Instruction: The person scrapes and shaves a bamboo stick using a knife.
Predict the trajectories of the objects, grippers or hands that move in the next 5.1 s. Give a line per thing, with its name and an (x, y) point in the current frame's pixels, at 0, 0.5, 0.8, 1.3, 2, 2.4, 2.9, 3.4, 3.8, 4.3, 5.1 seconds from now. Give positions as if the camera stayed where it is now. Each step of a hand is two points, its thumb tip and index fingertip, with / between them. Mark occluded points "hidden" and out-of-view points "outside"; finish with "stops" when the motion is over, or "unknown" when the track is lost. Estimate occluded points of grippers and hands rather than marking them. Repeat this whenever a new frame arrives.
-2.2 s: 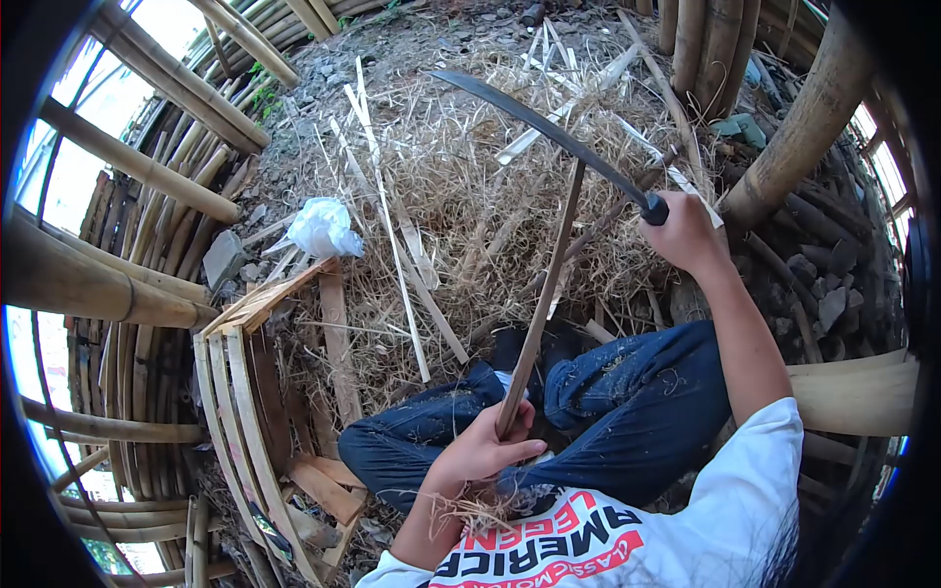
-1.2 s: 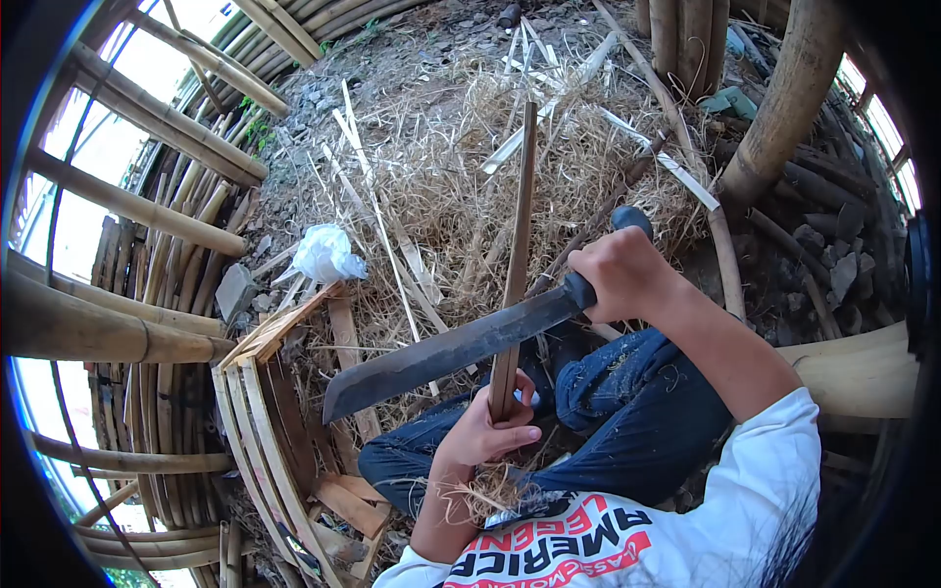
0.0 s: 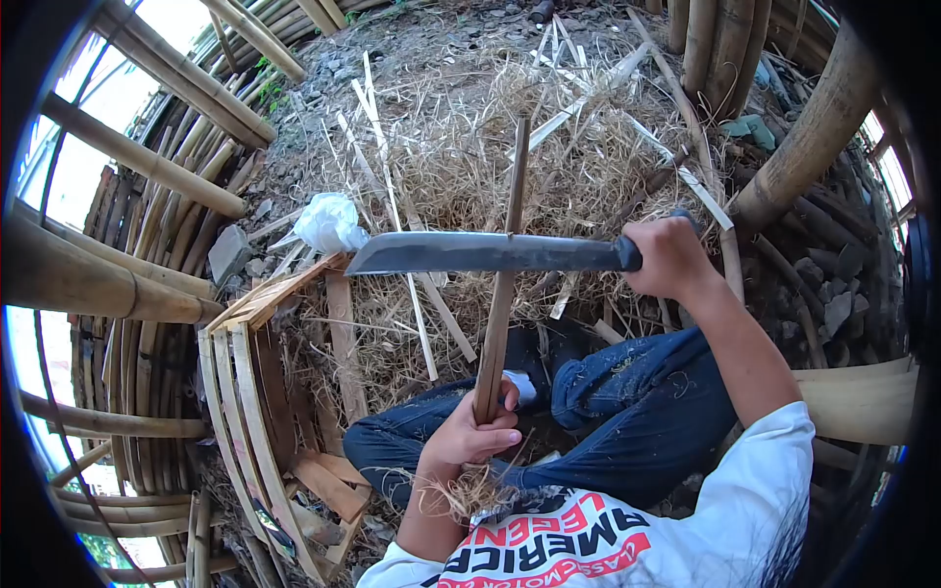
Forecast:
machete with dark handle: (522, 253) (507, 340) (513, 300) (518, 297) (513, 332) (513, 294) (539, 209) (515, 301) (513, 312) (551, 210) (515, 289)
bamboo stick: (506, 275) (549, 268) (539, 267) (542, 270) (541, 275) (535, 273) (543, 295) (553, 284) stops
left hand: (523, 435)/(509, 406) (559, 427)/(541, 398) (554, 429)/(538, 400) (554, 435)/(536, 406) (548, 433)/(534, 408) (547, 429)/(533, 399) (548, 448)/(529, 422) (554, 442)/(539, 415) (550, 441)/(543, 414) (546, 451)/(542, 423) (550, 443)/(539, 419)
right hand: (630, 264)/(637, 251) (604, 309)/(602, 288) (613, 284)/(615, 264) (622, 273)/(627, 253) (605, 302)/(606, 284) (610, 281)/(613, 262) (642, 237)/(648, 227) (611, 284)/(615, 269) (610, 281)/(610, 265) (656, 223)/(665, 214) (618, 273)/(622, 262)

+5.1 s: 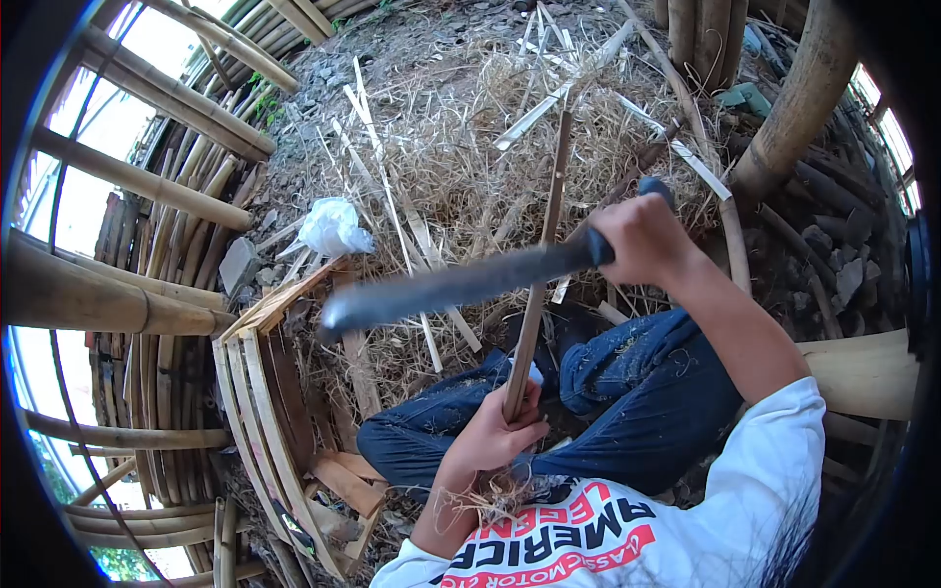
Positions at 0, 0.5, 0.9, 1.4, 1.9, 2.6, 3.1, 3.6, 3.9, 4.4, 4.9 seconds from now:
machete with dark handle: (500, 273) (621, 92) (623, 124) (537, 100) (501, 296) (522, 228) (528, 260) (536, 257) (541, 253) (503, 326) (534, 237)
bamboo stick: (544, 268) (624, 298) (534, 249) (535, 226) (545, 234) (534, 247) (553, 236) (546, 240) (544, 242) (534, 244) (530, 246)
left hand: (545, 427)/(532, 403) (553, 476)/(551, 456) (540, 397)/(527, 378) (538, 378)/(521, 368) (541, 394)/(534, 372) (547, 408)/(534, 378) (564, 403)/(546, 369) (556, 408)/(539, 373) (553, 410)/(536, 375) (548, 407)/(530, 377) (544, 406)/(529, 376)
right hand: (603, 250)/(606, 238) (680, 169)/(689, 167) (681, 184)/(695, 184) (630, 194)/(641, 190) (594, 278)/(596, 259) (627, 238)/(629, 220) (630, 243)/(632, 228) (635, 238)/(641, 218) (640, 231)/(645, 214) (597, 276)/(593, 260) (635, 227)/(634, 208)

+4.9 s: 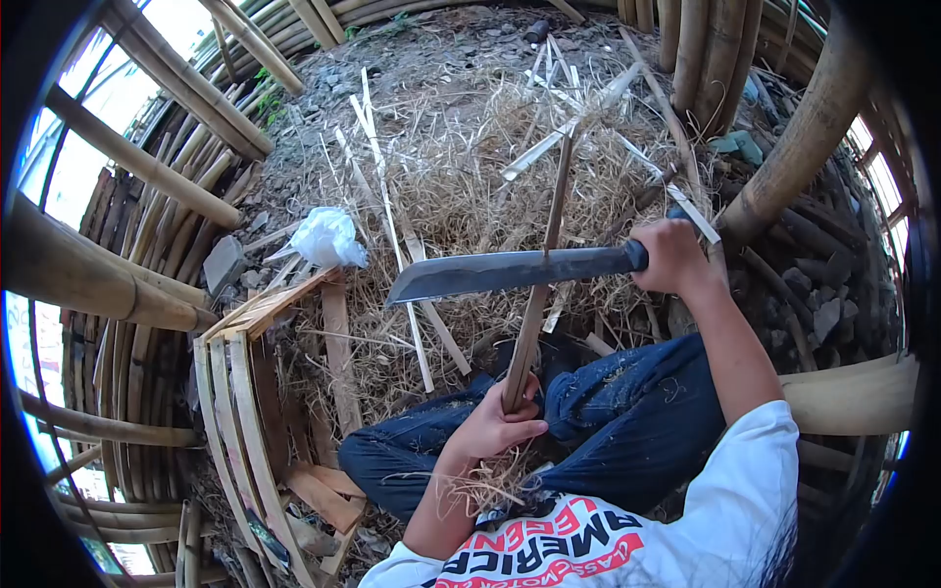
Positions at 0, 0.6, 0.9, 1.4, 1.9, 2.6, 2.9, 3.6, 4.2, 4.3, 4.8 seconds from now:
machete with dark handle: (541, 268) (510, 344) (556, 212) (514, 310) (570, 180) (569, 193) (547, 228) (566, 214) (591, 176) (569, 199) (618, 179)
bamboo stick: (543, 276) (557, 278) (545, 278) (545, 277) (564, 287) (575, 288) (556, 285) (562, 286) (581, 300) (579, 297) (644, 305)
left hand: (547, 427)/(533, 398) (559, 424)/(544, 395) (548, 429)/(534, 401) (550, 425)/(532, 401) (558, 442)/(543, 414) (569, 432)/(551, 408) (557, 433)/(538, 410) (563, 436)/(544, 413) (567, 445)/(551, 418) (572, 442)/(553, 415) (596, 461)/(591, 429)
right hand: (636, 265)/(637, 248) (601, 311)/(598, 293) (648, 245)/(648, 232) (607, 290)/(603, 273) (653, 230)/(658, 225) (660, 239)/(666, 228) (635, 247)/(636, 239) (653, 245)/(654, 236) (664, 233)/(669, 232) (653, 249)/(656, 243) (676, 241)/(681, 237)

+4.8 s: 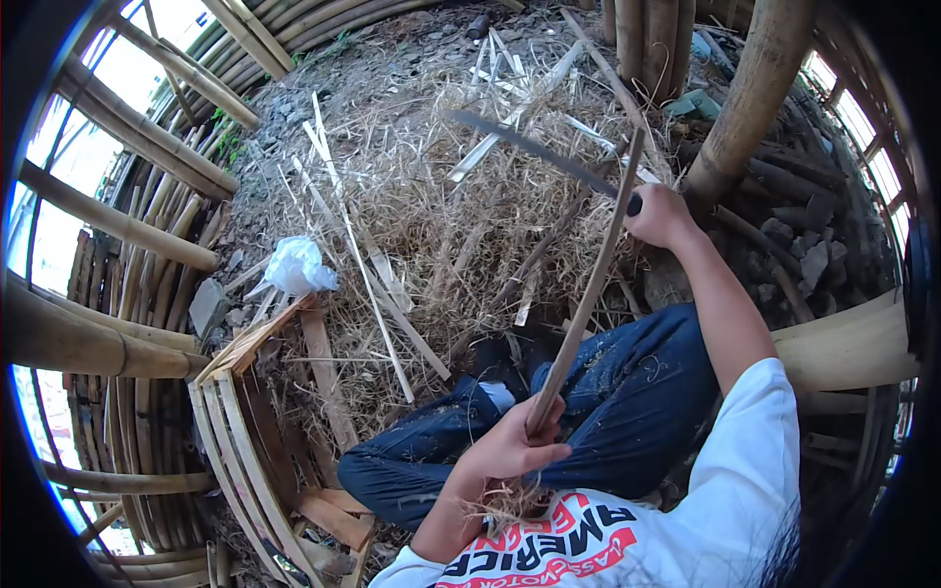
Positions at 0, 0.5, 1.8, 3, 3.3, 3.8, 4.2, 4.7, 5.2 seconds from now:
machete with dark handle: (559, 160) (567, 136) (466, 278) (456, 217) (456, 273) (490, 149) (493, 172) (494, 197) (490, 219)
bamboo stick: (597, 285) (499, 272) (503, 292) (488, 262) (489, 268) (511, 272) (514, 260) (528, 267) (519, 279)
left hand: (571, 452)/(560, 420) (527, 409)/(504, 394) (502, 384)/(496, 389) (491, 386)/(483, 395) (493, 392)/(486, 401) (508, 396)/(499, 400) (513, 388)/(500, 395) (522, 390)/(508, 399) (525, 385)/(506, 393)
right hand: (630, 213)/(636, 207) (627, 204)/(634, 204) (545, 280)/(572, 248) (545, 244)/(585, 221) (538, 280)/(576, 243) (563, 206)/(604, 201) (567, 208)/(605, 205) (573, 229)/(610, 224) (568, 255)/(593, 231)

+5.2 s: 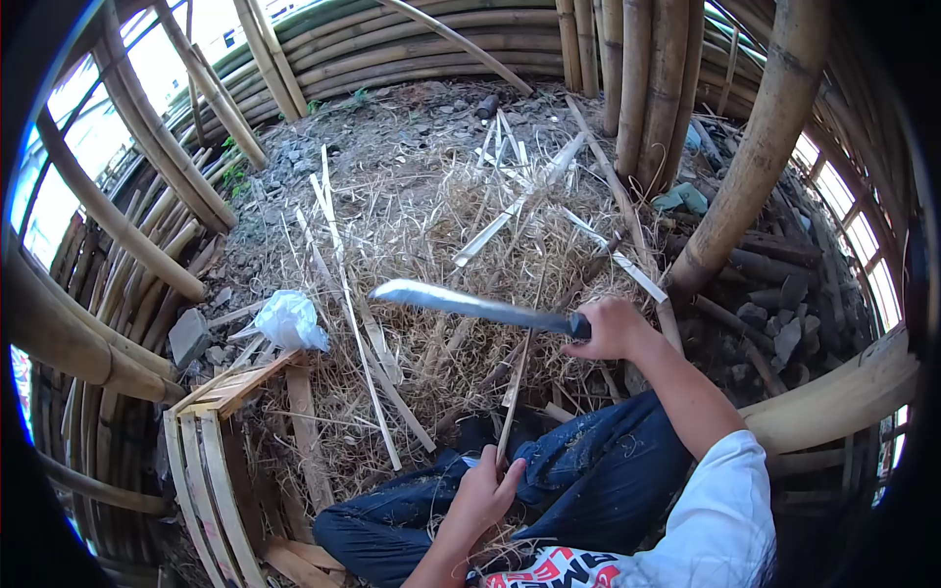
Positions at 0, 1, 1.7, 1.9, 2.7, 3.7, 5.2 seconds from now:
machete with dark handle: (497, 310) (537, 243) (506, 281) (497, 242) (479, 356) (562, 240) (462, 344)
bamboo stick: (520, 367) (532, 357) (533, 360) (521, 348) (513, 344) (555, 347) (496, 351)
left hand: (520, 460)/(501, 467) (543, 469)/(510, 470) (539, 482)/(508, 477) (533, 474)/(500, 475) (526, 469)/(496, 466) (549, 477)/(517, 475) (499, 453)/(479, 461)
right hand: (564, 348)/(587, 327) (612, 303)/(619, 298) (594, 319)/(601, 308) (577, 313)/(585, 303) (570, 353)/(572, 339) (610, 311)/(618, 309) (565, 348)/(564, 336)

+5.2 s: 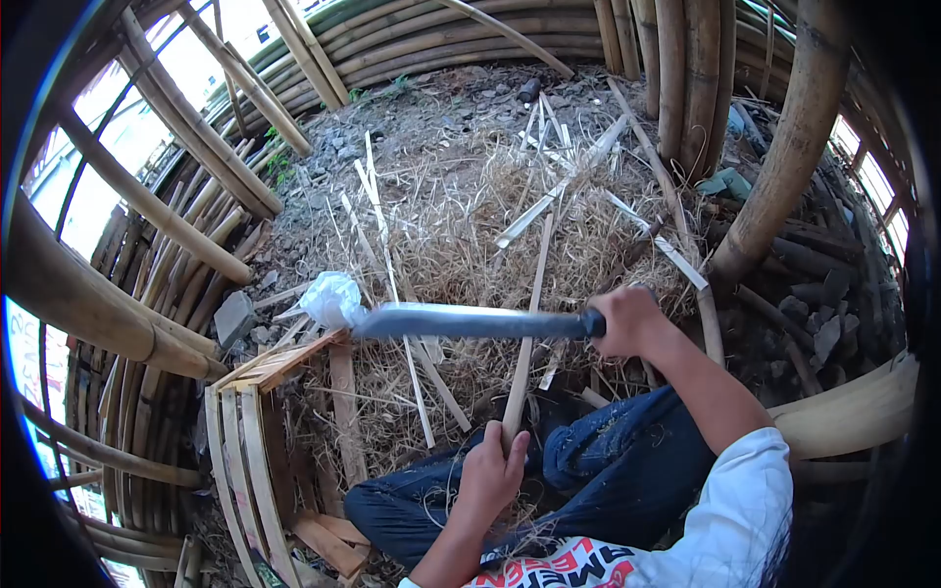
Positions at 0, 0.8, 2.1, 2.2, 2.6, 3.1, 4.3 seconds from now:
machete with dark handle: (497, 323) (507, 307) (514, 284) (530, 278) (525, 266) (572, 215) (514, 403)
bamboo stick: (529, 331) (544, 334) (547, 332) (552, 334) (549, 337) (549, 342) (537, 342)
left hand: (525, 433)/(506, 440) (537, 442)/(514, 448) (548, 455)/(520, 449) (546, 456)/(521, 450) (536, 458)/(518, 451) (547, 458)/(530, 451) (531, 491)/(513, 468)
right hand: (599, 331)/(599, 319) (604, 335)/(605, 325) (618, 312)/(620, 299) (627, 291)/(632, 280) (624, 304)/(625, 292) (640, 296)/(646, 286) (606, 367)/(603, 351)

